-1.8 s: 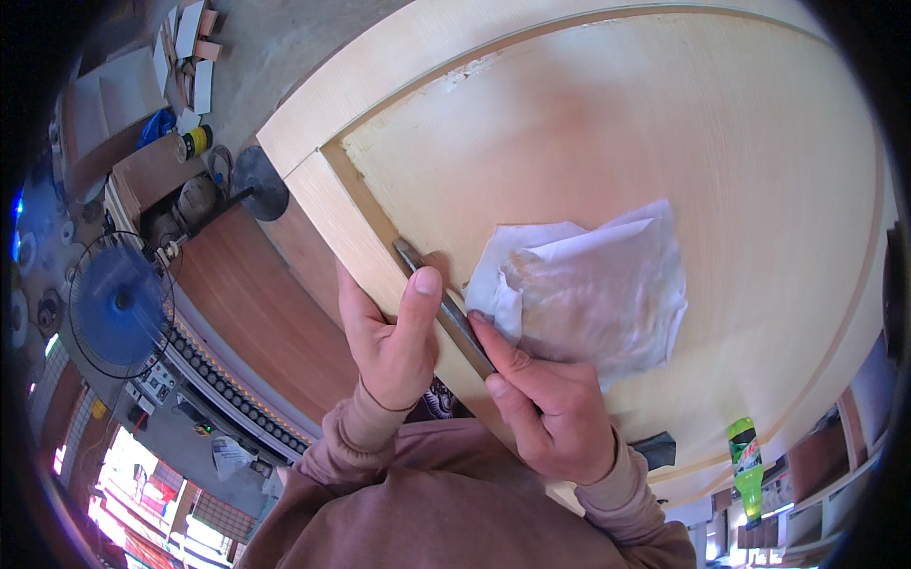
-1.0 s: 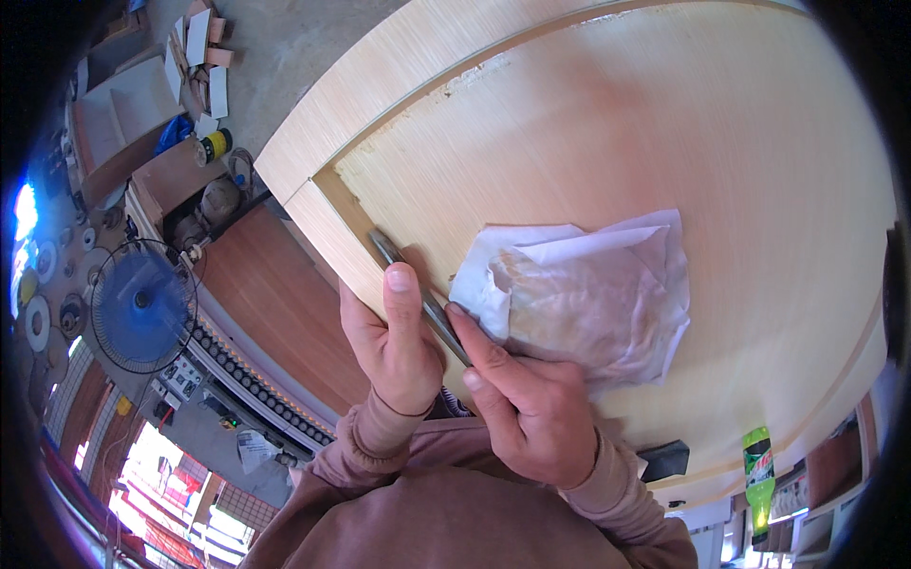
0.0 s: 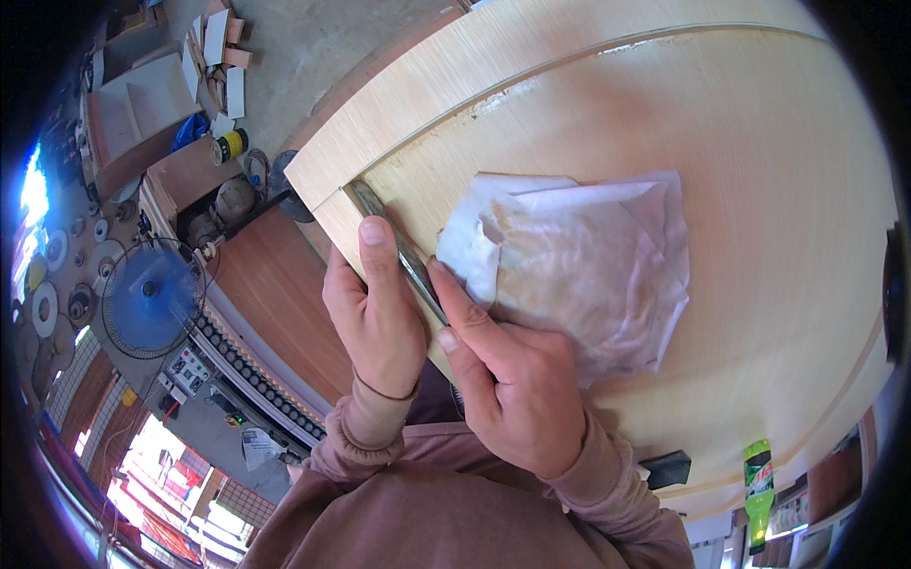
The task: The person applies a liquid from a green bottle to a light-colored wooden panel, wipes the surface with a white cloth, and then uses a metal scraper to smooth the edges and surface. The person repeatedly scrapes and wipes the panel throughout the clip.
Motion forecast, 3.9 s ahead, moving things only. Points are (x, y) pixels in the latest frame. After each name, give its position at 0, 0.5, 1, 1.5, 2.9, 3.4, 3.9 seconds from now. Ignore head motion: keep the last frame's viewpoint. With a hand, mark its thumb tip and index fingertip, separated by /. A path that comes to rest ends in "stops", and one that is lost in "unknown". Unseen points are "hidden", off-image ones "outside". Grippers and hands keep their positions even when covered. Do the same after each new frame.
flat metal scraper blade: (406, 256) (588, 336) (482, 316) (475, 301) (474, 294) (469, 286) (463, 280)
left hand: (361, 229)/(389, 212) (449, 347)/(354, 293) (450, 277)/(357, 215) (446, 269)/(363, 218) (453, 273)/(377, 232) (449, 267)/(384, 239) (445, 261)/(384, 242)
right hand: (447, 334)/(433, 260) (564, 412)/(584, 356) (528, 383)/(506, 330) (522, 371)/(499, 312) (519, 368)/(495, 307) (517, 363)/(493, 300) (509, 354)/(486, 293)

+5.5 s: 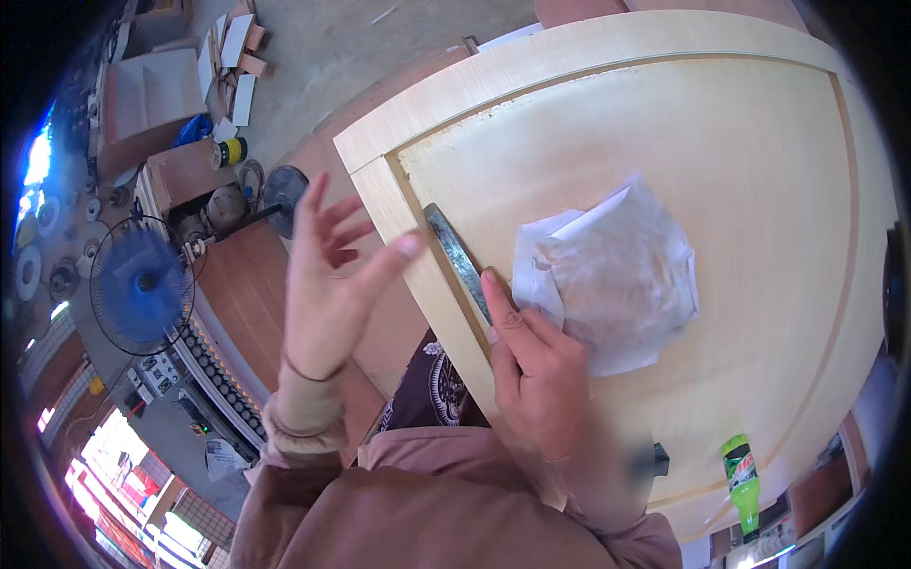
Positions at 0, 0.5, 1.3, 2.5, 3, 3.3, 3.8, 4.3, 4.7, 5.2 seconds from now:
flat metal scraper blade: (463, 265) (452, 233) (437, 209) (452, 233) (445, 217) (455, 224) (450, 231) (448, 228) (447, 225) (455, 212)
left hand: (389, 234)/(315, 169) (444, 208)/(339, 141) (428, 180)/(349, 118) (433, 213)/(348, 116) (431, 202)/(346, 115) (432, 210)/(348, 115) (432, 214)/(345, 114) (430, 209)/(346, 113) (430, 207)/(346, 113) (430, 195)/(348, 114)
right hand: (502, 330)/(489, 266) (489, 301)/(475, 232) (468, 272)/(457, 207) (485, 302)/(474, 238) (477, 288)/(466, 219) (490, 301)/(478, 233) (485, 306)/(475, 237) (483, 303)/(474, 235) (482, 297)/(471, 227) (482, 289)/(475, 220)

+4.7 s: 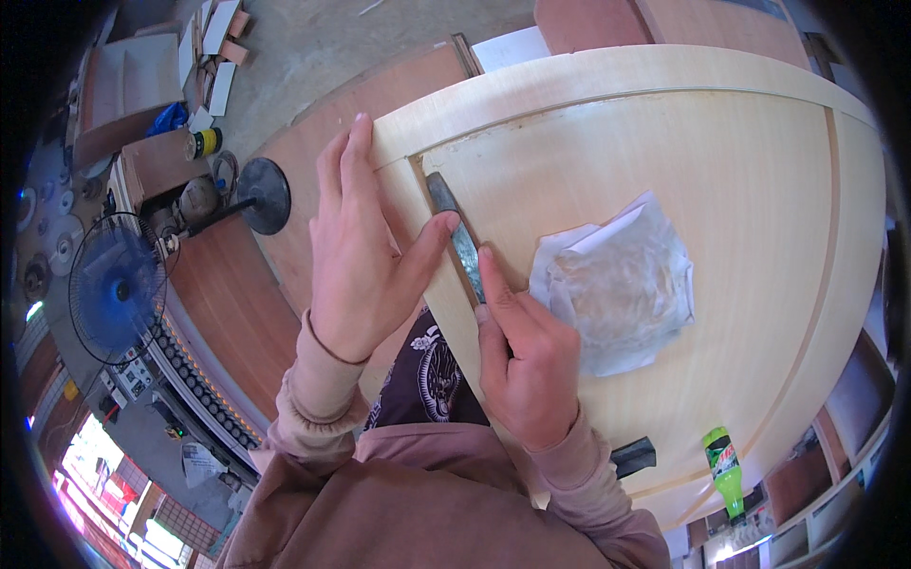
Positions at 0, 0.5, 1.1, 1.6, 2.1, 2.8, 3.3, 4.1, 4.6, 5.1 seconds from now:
flat metal scraper blade: (461, 240) (468, 227) (468, 236) (464, 227) (474, 326) (464, 233) (452, 225) (503, 248) (554, 266) (564, 251)
left hand: (440, 220)/(360, 116) (440, 207)/(361, 118) (441, 211)/(360, 120) (442, 198)/(358, 117) (427, 291)/(423, 284) (419, 210)/(335, 143) (444, 206)/(355, 132) (390, 210)/(407, 150) (395, 221)/(401, 174) (409, 162)/(419, 128)
right hand: (491, 312)/(486, 243) (490, 303)/(489, 236) (491, 314)/(490, 246) (489, 298)/(486, 233) (515, 372)/(503, 324) (497, 306)/(490, 236) (474, 295)/(473, 230) (523, 312)/(533, 254) (540, 323)/(562, 274) (542, 301)/(576, 251)

